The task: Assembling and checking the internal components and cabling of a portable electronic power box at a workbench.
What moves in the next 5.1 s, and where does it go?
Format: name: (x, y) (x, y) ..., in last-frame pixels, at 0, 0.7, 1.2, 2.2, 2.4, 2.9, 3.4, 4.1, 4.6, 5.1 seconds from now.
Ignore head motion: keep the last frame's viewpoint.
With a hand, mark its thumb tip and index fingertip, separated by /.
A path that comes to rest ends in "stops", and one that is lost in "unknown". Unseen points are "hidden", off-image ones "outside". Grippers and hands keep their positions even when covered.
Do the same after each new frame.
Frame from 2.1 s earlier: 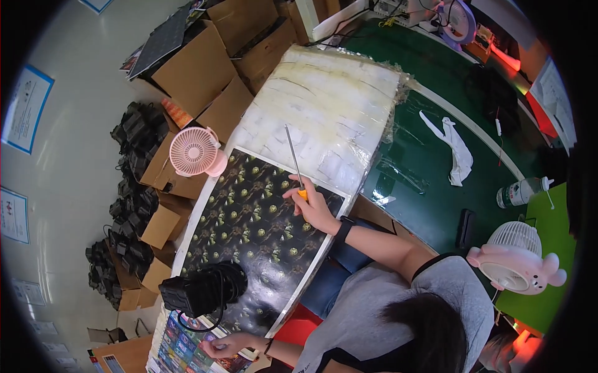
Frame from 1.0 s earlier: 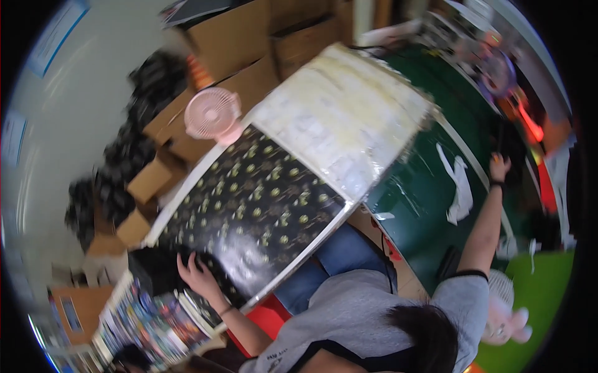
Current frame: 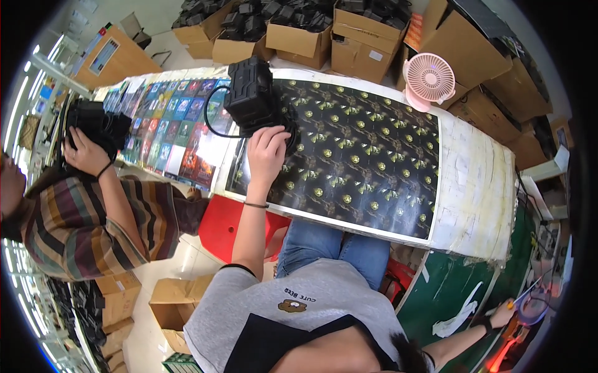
orange-handled screwdriver: (517, 299) (363, 181) (442, 213) (447, 188) (424, 171) (432, 182) stops
black hinged power box: (475, 255) (402, 158) (379, 161) (372, 182) (361, 185) (374, 185) (374, 184) (375, 182) (375, 182) (366, 181)
coiled black cable: hidden (486, 275) (476, 274) (453, 196) stops
white battery cell with red wires: hidden hidden (383, 214) hidden hidden hidden hidden hidden (353, 227) (335, 201)
left hand: (282, 140)/(287, 135) (314, 164)/(316, 154) (369, 183)/(345, 147) (340, 192)/(340, 155) (331, 204)/(325, 162) (339, 214)/(343, 173) (334, 230)/(347, 206) (337, 219)/(337, 191) (347, 232)/(350, 201) (326, 196)/(332, 189)
right hand: (509, 298)/(510, 301) (381, 196)/(380, 190) (424, 220)/(436, 217) (428, 189)/(432, 197) (406, 179)/(411, 186) (410, 183)/(415, 193) (411, 183)/(414, 192) (412, 180)/(413, 189) (412, 181)/(413, 191) (404, 184)/(413, 192)

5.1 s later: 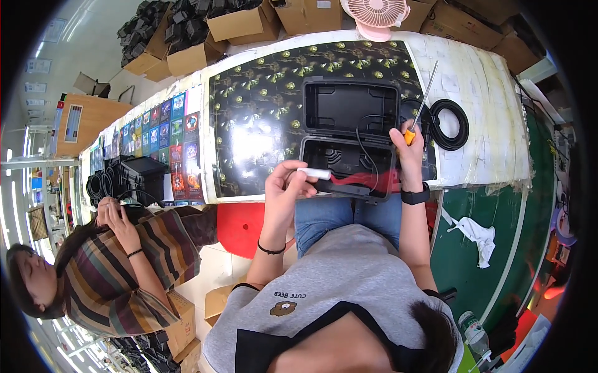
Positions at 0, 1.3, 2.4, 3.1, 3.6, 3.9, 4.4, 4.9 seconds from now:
orange-handled screwdriver: (420, 112) (412, 113) (421, 112) (416, 105) (411, 108) (411, 107) stops
left hand: (303, 172)/(308, 162) (355, 202)/(372, 172) (355, 202)/(363, 173) (322, 175)/(297, 154) (321, 157)/(300, 156) (317, 160)/(300, 157) (303, 159)/(305, 147) (310, 163)/(311, 158)
right hand: (389, 128)/(403, 133) (383, 134)/(400, 132) (383, 141)/(410, 128) (382, 131)/(410, 123) (380, 132)/(408, 125) (379, 132)/(407, 125) (378, 132)/(406, 125) (377, 129)/(403, 122)

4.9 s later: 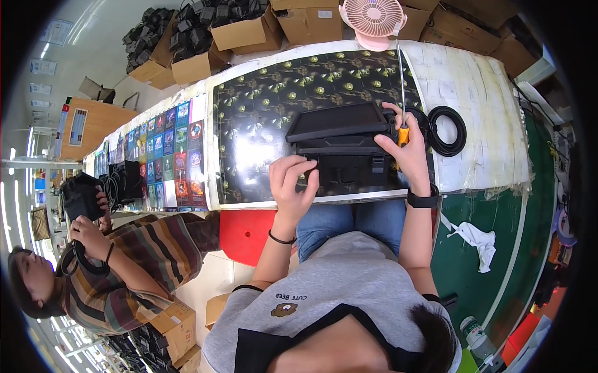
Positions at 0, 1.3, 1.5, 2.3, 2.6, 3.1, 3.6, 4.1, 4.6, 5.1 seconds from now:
orange-handled screwdriver: (404, 112) (405, 133) (405, 132) (385, 132) (415, 101) (350, 78) (353, 61) (401, 119) (389, 131) (384, 150)
black hinged power box: (340, 145) (339, 142) (340, 141) (341, 139) (340, 139) (332, 133) (330, 127) (332, 109) (323, 100) (325, 97)
left hand: (310, 170)/(311, 165) (315, 147)/(283, 118) (313, 146)/(284, 118) (311, 135)/(286, 112) (311, 136)/(285, 113) (309, 132)/(280, 114) (305, 127)/(275, 112) (330, 120)/(330, 108) (321, 113)/(324, 112) (330, 101)/(314, 92)
right hand: (375, 137)/(401, 129) (377, 157)/(382, 149) (378, 149)/(388, 142) (383, 143)/(389, 133) (395, 112)/(395, 109) (364, 94)/(367, 85) (360, 80)/(360, 73) (394, 128)/(400, 110) (387, 165)/(399, 144) (398, 181)/(402, 165)

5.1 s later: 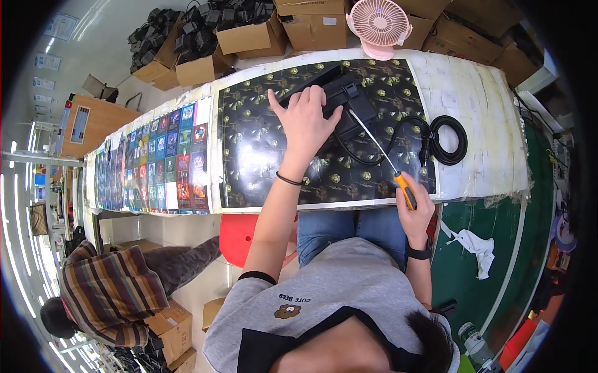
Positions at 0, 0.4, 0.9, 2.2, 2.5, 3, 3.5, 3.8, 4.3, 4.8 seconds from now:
orange-handled screwdriver: (387, 159) (370, 157) (358, 160) (345, 167) (346, 168) (346, 165) (361, 162) stops
black hinged power box: (331, 104) (327, 107) (321, 106) (316, 107) stops
left hand: (335, 109)/(320, 99) (318, 121)/(298, 102) (315, 127)/(290, 105) (310, 128)/(284, 111) stops
right hand: (400, 189)/(405, 173) (387, 186)/(387, 168) (378, 187)/(376, 169) (358, 198)/(362, 175) (360, 198)/(361, 177) (362, 195)/(362, 175) (372, 195)/(374, 173) (373, 190)/(375, 168) (375, 187)/(372, 169) (369, 189)/(369, 167)

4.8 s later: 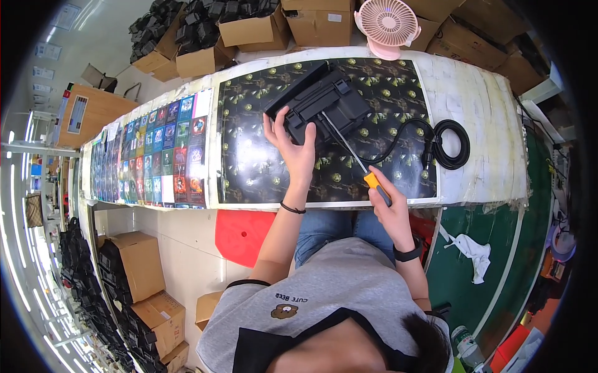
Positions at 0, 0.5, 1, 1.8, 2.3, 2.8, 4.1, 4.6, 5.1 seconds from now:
orange-handled screwdriver: (359, 161) (356, 163) (351, 165) (346, 166) (346, 166) (356, 175) (401, 114) (421, 136) (408, 128)
black hinged power box: (319, 103) (319, 102) (317, 102) (317, 102) (317, 102) (318, 104) (330, 149) (330, 162) (320, 158)
right hand: (371, 190)/(371, 168) (380, 185)/(364, 176) (366, 196)/(363, 175) (358, 196)/(361, 172) (367, 188)/(354, 178) (380, 199)/(360, 189) (370, 133)/(380, 133) (369, 149)/(387, 145) (368, 144)/(384, 147)

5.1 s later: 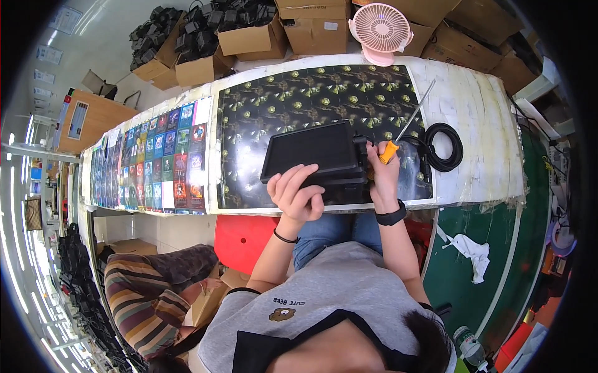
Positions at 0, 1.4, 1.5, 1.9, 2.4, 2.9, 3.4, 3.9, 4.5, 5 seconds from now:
orange-handled screwdriver: (403, 131) (406, 145) (407, 147) (408, 141) (435, 133) (358, 150) (386, 144) (389, 144) (377, 146) (474, 220)
black hinged power box: (316, 160) (331, 167) (332, 168) (338, 159) (321, 143) (233, 143) (185, 150) stops
coiled black cable: (442, 147) (442, 147) (442, 147) (442, 147) (442, 147) (357, 137) (314, 144) (287, 138) (175, 140) (199, 145)
left hand: (315, 187)/(318, 188) (304, 142)/(307, 145) (309, 136)/(312, 138) (323, 126)/(323, 119) (373, 169)/(375, 166) (269, 151)/(275, 151) (314, 175)/(305, 152) (256, 135)/(256, 121) (194, 161)/(178, 159) (356, 195)/(366, 196)
right hand: (364, 148)/(379, 151) (367, 151)/(379, 156) (371, 149)/(380, 156) (375, 142)/(384, 154) (423, 153)/(435, 143) (364, 166)/(362, 154) (362, 159)/(370, 164) (364, 159)/(372, 164) (353, 164)/(358, 166) (466, 221)/(462, 226)

